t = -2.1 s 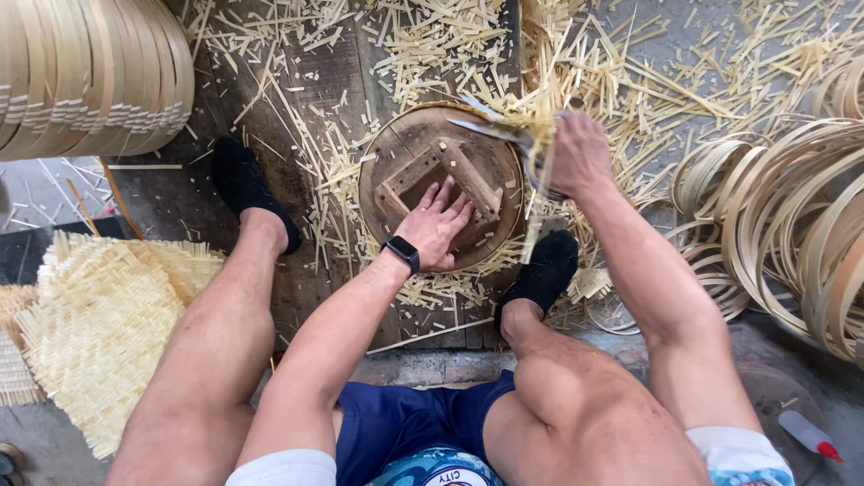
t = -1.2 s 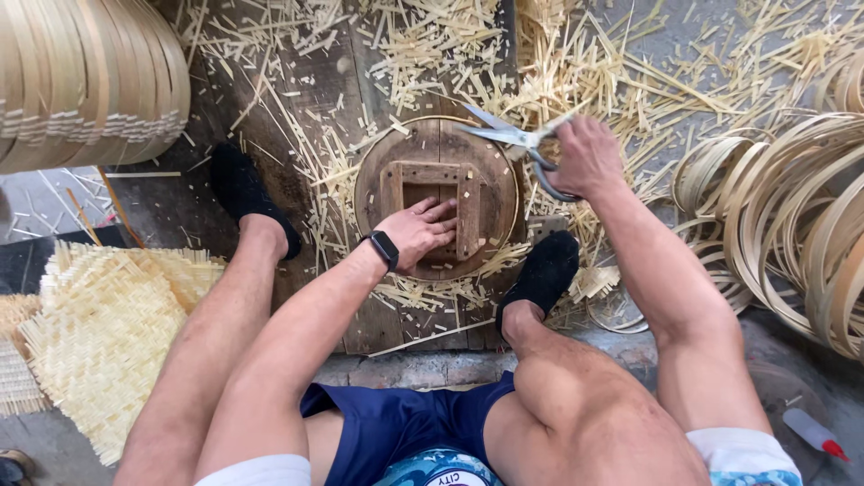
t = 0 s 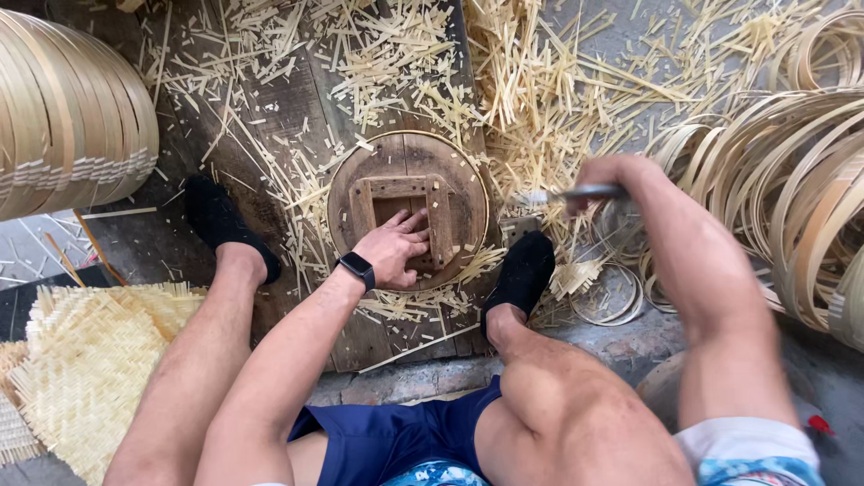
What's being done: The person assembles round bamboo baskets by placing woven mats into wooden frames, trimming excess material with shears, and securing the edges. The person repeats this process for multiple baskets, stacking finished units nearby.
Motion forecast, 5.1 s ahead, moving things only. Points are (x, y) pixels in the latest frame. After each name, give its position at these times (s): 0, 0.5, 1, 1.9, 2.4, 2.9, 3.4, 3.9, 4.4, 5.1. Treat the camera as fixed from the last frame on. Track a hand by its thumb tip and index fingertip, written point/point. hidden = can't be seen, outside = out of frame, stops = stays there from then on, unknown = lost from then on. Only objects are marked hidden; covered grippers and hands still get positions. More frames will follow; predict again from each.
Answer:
large metal shears: (567, 196) (588, 107) (596, 113) stops
round wooden mold: (408, 211) (415, 202) (422, 206) (428, 188) (425, 174) (404, 167) (482, 230) (416, 159) stops
round woven bamboo basket: (408, 211) (415, 202) (420, 208) (430, 188) (427, 173) (395, 163) (378, 145) (406, 172) (409, 170) (319, 89)
left hand: (407, 273)/(422, 247) (431, 137)/(428, 122) (459, 135)/(451, 132) (346, 158)/(349, 169) (396, 250)/(391, 249) (373, 235)/(349, 227) (314, 201)/(301, 165) (297, 138)/(319, 158) (493, 226)/(471, 188) (302, 208)/(304, 197)
right hand: (575, 210)/(587, 204) (564, 148)/(588, 143) (492, 192)/(496, 194) (509, 180)/(511, 175) (507, 187)/(509, 183) (442, 194)/(453, 159) (570, 204)/(523, 179) (537, 196)/(495, 208) (540, 160)/(529, 149) (509, 234)/(511, 230)

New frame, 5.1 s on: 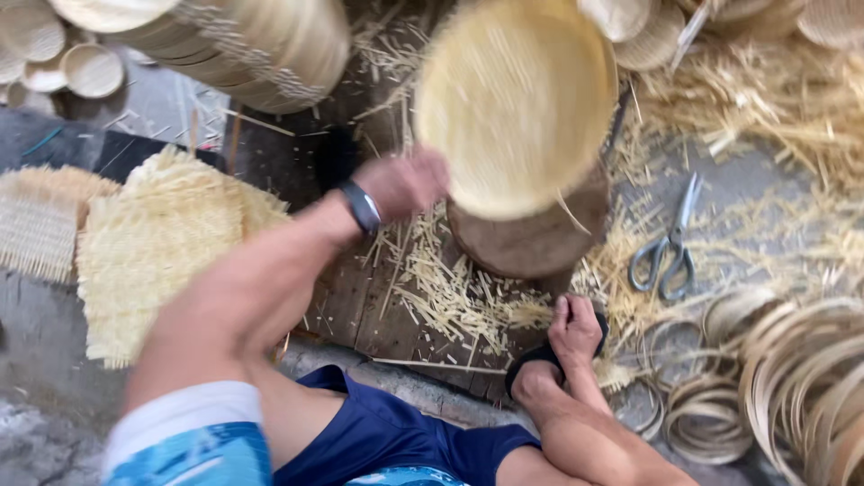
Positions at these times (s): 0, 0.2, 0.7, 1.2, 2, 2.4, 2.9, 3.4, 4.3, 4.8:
round woven bamboo basket: (516, 105) outside outside outside outside hidden hidden hidden hidden hidden
square woven bamboo mat: hidden hidden hidden hidden hidden hidden (121, 150) outside (121, 252) (168, 192)
stack of pale woven mats: (155, 243) (155, 243) (155, 243) (155, 243) (184, 210) stops
left hand: (429, 182)/(435, 175) (254, 32)/(281, 27) (146, 6)/outside (221, 113)/(169, 65) (392, 216)/(380, 179) (393, 215)/(387, 187) (192, 200)/(178, 184) (118, 279)/(117, 267) (157, 279)/(159, 266) (164, 205)/(192, 189)
right hand: (561, 300)/(563, 299) (558, 299)/(560, 299) (560, 299)/(562, 302) (562, 305)/(563, 309) (567, 310)/(566, 313) (567, 307)/(566, 310) (561, 291)/(562, 302) (558, 275)/(561, 279) (560, 272)/(564, 274) (589, 246)/(604, 225)

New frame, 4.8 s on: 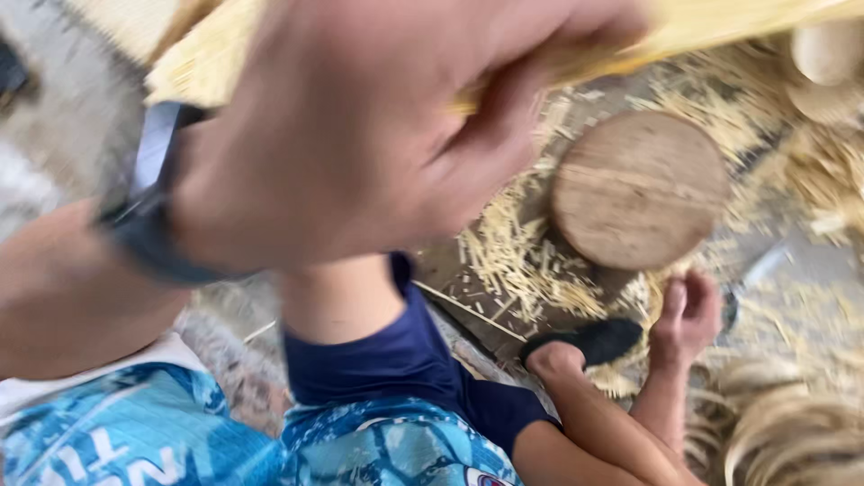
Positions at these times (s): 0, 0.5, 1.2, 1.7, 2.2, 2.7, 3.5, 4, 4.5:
square woven bamboo mat: (648, 30) (640, 191) (673, 197) (641, 196) (633, 201) (623, 208) stops
thin bamboo hoop: hidden hidden hidden hidden hidden outside (828, 312) (694, 201) (615, 199)
left hand: (477, 50)/(520, 47) (570, 152)/(564, 137) (581, 187)/(572, 190) (563, 167)/(556, 155) (554, 171)/(544, 158) (563, 151)/(547, 97) (708, 125)/(721, 157) (595, 98)/(602, 106) (543, 149)/(550, 138)
right hand: (676, 284)/(692, 271) (669, 260)/(679, 258) (598, 232)/(635, 204) (595, 239)/(633, 211) outside outside outside (797, 288)/(806, 285) (670, 260)/(683, 255)

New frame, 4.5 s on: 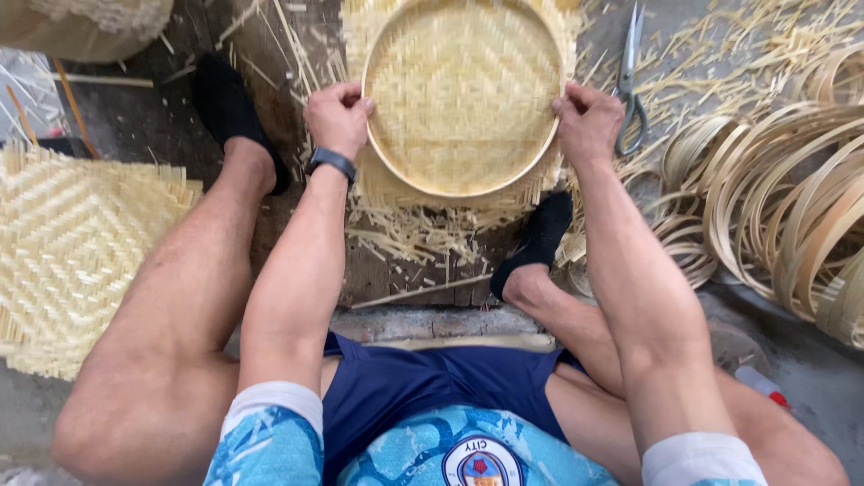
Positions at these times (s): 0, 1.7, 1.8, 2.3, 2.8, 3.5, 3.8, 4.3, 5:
square woven bamboo mat: (462, 97) (499, 70) (499, 73) (491, 74) (481, 87) (474, 96) (468, 89) stops
thin bamboo hoop: (463, 92) (487, 101) (487, 103) (483, 89) (474, 96) (469, 102) (463, 94) stops
left hand: (366, 103)/(362, 87) (471, 8)/outside outside outside outside outside outside outside outside
right hand: (555, 103)/(562, 89) (472, 153)/(480, 108) (437, 183)/(452, 118) (521, 6)/outside outside (566, 11)/(556, 44) outside/(561, 21) outside/(540, 29) outside

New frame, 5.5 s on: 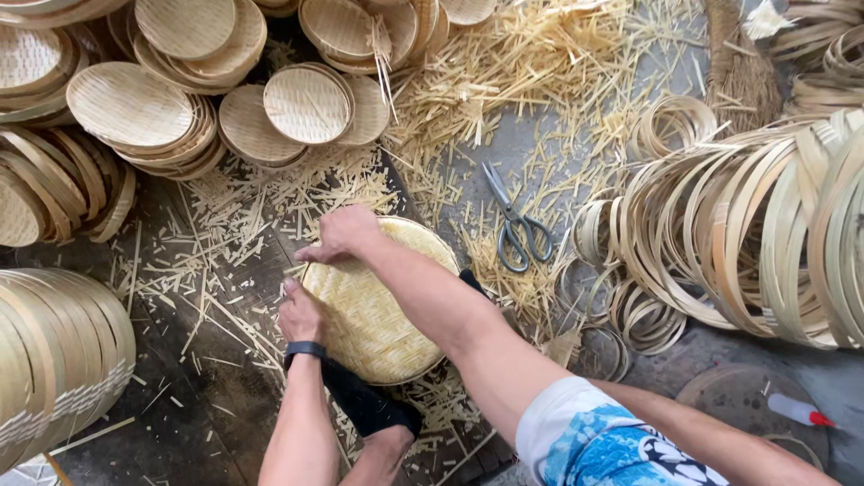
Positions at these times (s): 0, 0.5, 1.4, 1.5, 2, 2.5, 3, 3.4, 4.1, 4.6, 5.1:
large metal shears: (513, 219) (513, 219) (513, 219) (513, 219) (513, 219) (513, 219) (494, 240) (491, 327) (463, 283) (461, 277) (447, 269)
round wooden mold: hidden hidden hidden (353, 281) (383, 326) (388, 337) (376, 336) (367, 335) stops
square woven bamboo mat: (378, 305) (394, 301) (363, 308) (370, 299) (391, 312) (395, 324) (381, 329) (371, 330) (374, 329) (370, 332) (368, 332)
thin bamboo hoop: (378, 302) (394, 304) (363, 308) (370, 299) (385, 323) (389, 334) (377, 335) (369, 334) stops
left hand: (288, 279)/(311, 310) (282, 322)/(298, 329) (253, 359)/(289, 352) (237, 357)/(266, 342) (336, 341)/(304, 342) (376, 355)/(335, 331) (423, 315)/(358, 298) (425, 327)/(372, 299) (426, 342)/(389, 299) (416, 358)/(400, 306) (397, 380)/(412, 323)
right hand: (297, 262)/(347, 249) (516, 271)/(533, 245) (450, 274)/(448, 284) (476, 257)/(459, 269) (429, 294)/(433, 266) (404, 324)/(392, 292) (501, 283)/(512, 261) (458, 326)/(464, 323) (477, 304)/(491, 292) (465, 285)/(479, 279) (457, 282)/(472, 266)

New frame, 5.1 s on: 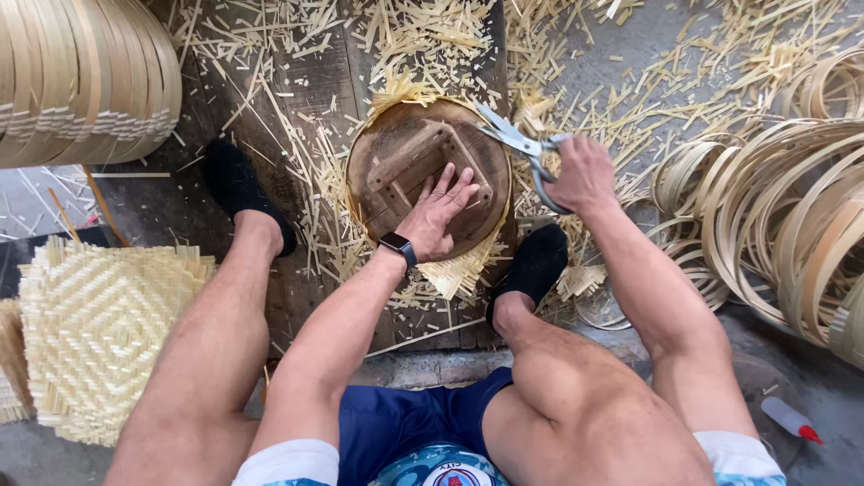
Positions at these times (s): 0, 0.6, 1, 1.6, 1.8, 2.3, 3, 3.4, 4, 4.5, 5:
large metal shears: (532, 149) (516, 139) (516, 140) (543, 140) (532, 143) (531, 141) (517, 144) (519, 148) (527, 146) (534, 148) (525, 142)
left hand: (441, 236)/(479, 185) (483, 218)/(451, 166) (471, 241)/(459, 181) (456, 227)/(440, 172) (476, 180)/(405, 157) (475, 224)/(450, 158) (437, 258)/(467, 196) (457, 245)/(471, 192) (485, 226)/(448, 170) (470, 244)/(456, 180) (450, 259)/(460, 191)
right hand: (541, 164)/(565, 153) (529, 162)/(555, 148) (532, 158)/(561, 149) (557, 158)/(571, 160) (544, 170)/(570, 149) (536, 162)/(559, 147) (529, 153)/(551, 148) (529, 172)/(550, 152) (543, 161)/(562, 156) (541, 157)/(565, 150) (533, 163)/(557, 139)

